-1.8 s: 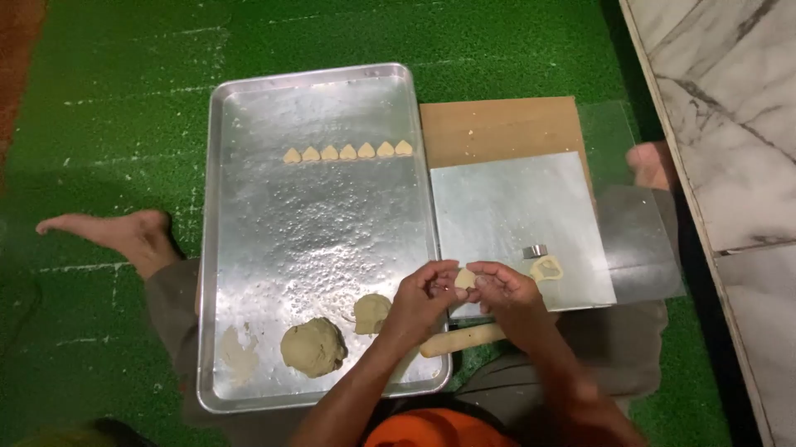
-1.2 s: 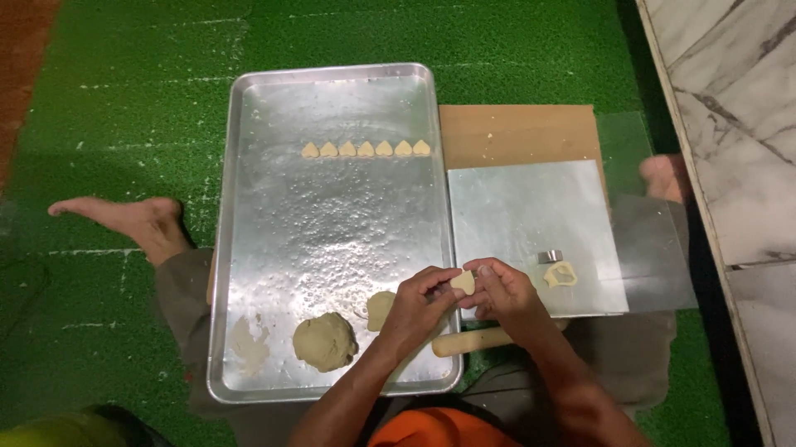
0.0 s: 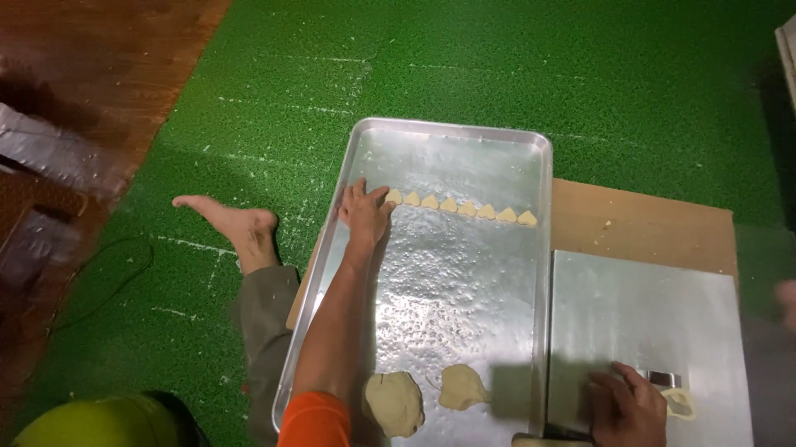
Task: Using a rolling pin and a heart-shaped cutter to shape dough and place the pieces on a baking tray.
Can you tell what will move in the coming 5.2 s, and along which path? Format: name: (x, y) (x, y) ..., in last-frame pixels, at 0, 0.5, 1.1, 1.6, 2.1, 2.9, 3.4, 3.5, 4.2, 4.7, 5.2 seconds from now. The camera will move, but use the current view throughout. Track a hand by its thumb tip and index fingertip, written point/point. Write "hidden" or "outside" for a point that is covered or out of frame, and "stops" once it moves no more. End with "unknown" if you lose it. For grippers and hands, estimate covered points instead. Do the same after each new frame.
small pale dough scrap: (677, 404) (677, 404) (677, 404) (677, 404) (677, 404) (631, 425) (487, 394) (487, 397) (489, 421) (565, 391) (565, 404)
left hand: (393, 205)/(388, 190) (394, 206)/(399, 194) (390, 204)/(387, 192) (382, 230)/(381, 214) (436, 341)/(439, 318) outside outside/(493, 431) (486, 445)/(493, 417) (471, 426)/(473, 413) outside/(578, 401) (591, 437)/(608, 419)
right hand: (597, 397)/(596, 382) (595, 397)/(596, 385) (594, 389)/(600, 378) (590, 390)/(593, 375) (618, 424)/(610, 409) outside/(637, 436) (490, 420)/(491, 393) (494, 416)/(494, 407) outside (595, 425)/(575, 404) (598, 421)/(578, 411)

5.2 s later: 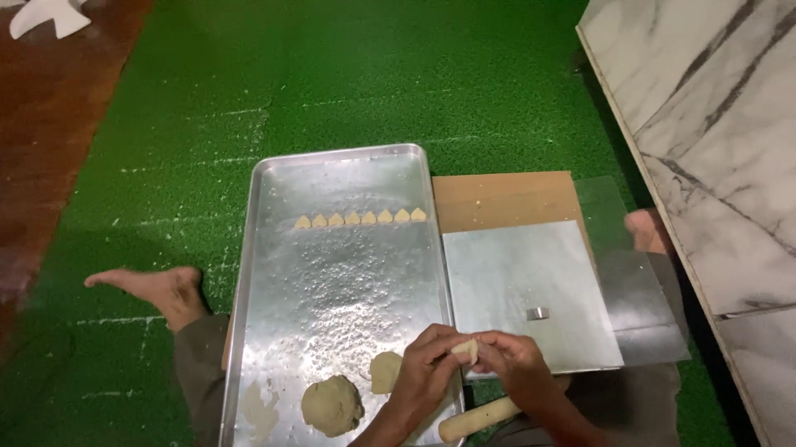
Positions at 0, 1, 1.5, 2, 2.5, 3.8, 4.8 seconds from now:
small pale dough scrap: (466, 351) (484, 346) (470, 335) (467, 344) (482, 337) (484, 347) (484, 362)
left hand: (464, 359)/(475, 342) (468, 347)/(472, 341) (458, 339)/(462, 335) (457, 342)/(460, 339) (473, 338)/(482, 335) (472, 343)/(481, 350) (474, 352)/(487, 353)
right hand: (483, 352)/(469, 351) (487, 357)/(481, 343) (473, 349)/(471, 329) (487, 345)/(478, 343) (490, 346)/(491, 329) (499, 348)/(501, 327) (487, 369)/(484, 347)

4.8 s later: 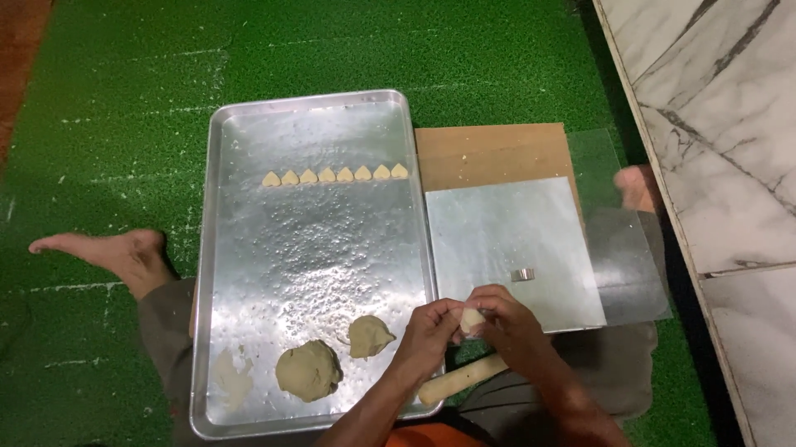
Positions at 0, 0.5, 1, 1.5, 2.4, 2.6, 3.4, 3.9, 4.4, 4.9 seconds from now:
small pale dough scrap: (471, 320) (474, 301) (468, 313) (467, 309) (471, 308) (475, 307) (470, 315) (471, 308) (468, 315) (472, 317)
left hand: (461, 312)/(475, 313) (469, 310)/(474, 301) (459, 310)/(467, 306) (461, 311)/(468, 303) (461, 304)/(464, 302) (465, 312)/(469, 294) (473, 332)/(474, 301) (463, 319)/(465, 312) (469, 320)/(472, 304) (476, 321)/(483, 315)
right hand: (474, 329)/(472, 307) (489, 314)/(475, 292) (479, 319)/(477, 308) (481, 317)/(475, 298) (489, 311)/(480, 299) (483, 317)/(484, 293) (486, 318)/(479, 308) (481, 323)/(483, 312) (485, 321)/(480, 313) (478, 330)/(496, 292)

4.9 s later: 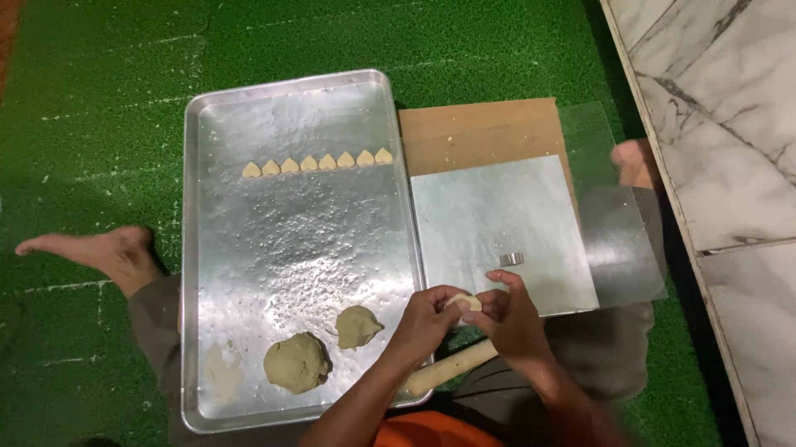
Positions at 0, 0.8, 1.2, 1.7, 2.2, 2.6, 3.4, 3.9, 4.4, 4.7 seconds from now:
small pale dough scrap: (464, 303) (475, 301) (466, 276) (459, 267) (450, 265) stops
wooden rolling pin: (473, 356) (473, 356) (473, 356) (473, 356) (469, 349) (478, 303) (485, 268) (485, 265) (483, 281) (483, 254)
metal heart-shaped cutter: (511, 260) (511, 260) (522, 252) (534, 236) stops
left hand: (464, 308)/(472, 301) (471, 291)/(476, 294) (463, 275)/(468, 264) (460, 289)/(454, 272) (422, 372)/(432, 346) (399, 288)/(398, 290) (402, 220)/(393, 200) (402, 222)/(396, 202) (402, 261)/(399, 233) (407, 206)/(395, 179)
right hand: (469, 316)/(487, 277) (499, 293)/(500, 276) (522, 251)/(520, 246) (555, 262)/(551, 262) (494, 371)/(493, 337) (506, 320)/(506, 296) (509, 241)/(516, 207) (505, 245)/(523, 209) (512, 268)/(524, 233) (512, 213)/(530, 180)

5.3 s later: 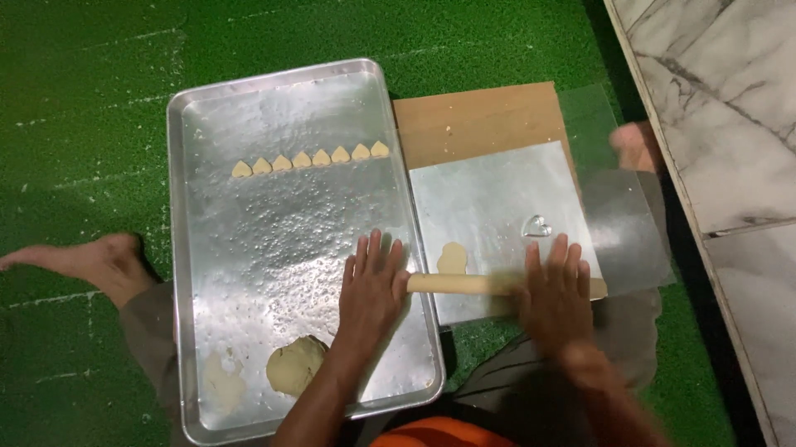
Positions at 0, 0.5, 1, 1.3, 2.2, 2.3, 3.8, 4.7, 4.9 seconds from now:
wooden rolling pin: (488, 286) (485, 247) (489, 272) (488, 256) (487, 266) (487, 266) (491, 270) (482, 337) (484, 334)
left hand: (405, 270)/(400, 242) (410, 200)/(396, 174) (412, 252)/(403, 223) (441, 244)/(441, 226) (441, 288)/(437, 252) (437, 284)/(434, 252) (424, 273)/(422, 242) (432, 373)/(435, 356) (437, 366)/(439, 344)
right hand: (515, 279)/(531, 239) (509, 207)/(528, 174) (513, 254)/(529, 217) (508, 225)/(527, 190) (507, 253)/(526, 215) (511, 250)/(524, 213) (508, 275)/(522, 235) (487, 276)/(480, 259) (468, 243)/(458, 230)

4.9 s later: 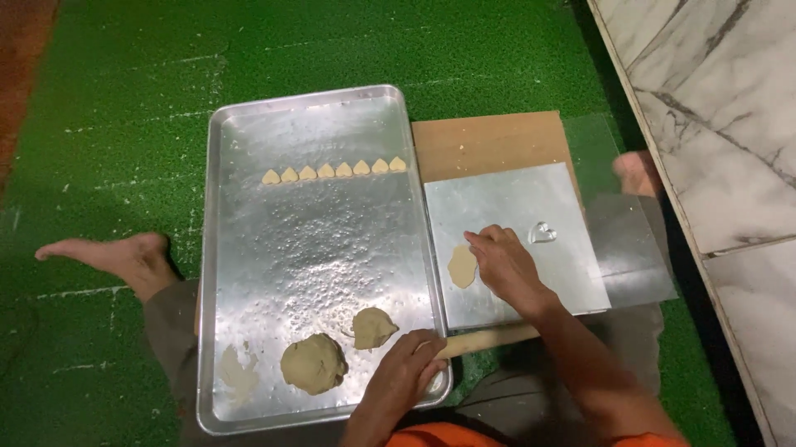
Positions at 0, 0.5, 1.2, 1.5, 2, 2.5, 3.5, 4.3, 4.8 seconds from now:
small pale dough scrap: (463, 266) (461, 269) (482, 285) stops
metal heart-shaped cutter: (542, 233) (542, 233) (542, 233) (537, 235) (536, 236) (486, 282) (486, 285) (480, 288) (478, 290)
left hand: (443, 366)/(446, 344) (452, 374)/(450, 344) (452, 331)/(455, 311) (489, 300)/(484, 268) (467, 294)/(463, 264) (473, 301)/(477, 281) (480, 297)/(477, 287) (468, 296)/(473, 284) (477, 300)/(480, 278)
right hand: (476, 252)/(467, 240) (470, 260)/(468, 260) (495, 265)/(481, 256) (543, 242)/(533, 233) (541, 247)/(540, 243) (491, 296)/(496, 283) (494, 294)/(499, 292) (485, 302)/(497, 287) (494, 294)/(492, 283)

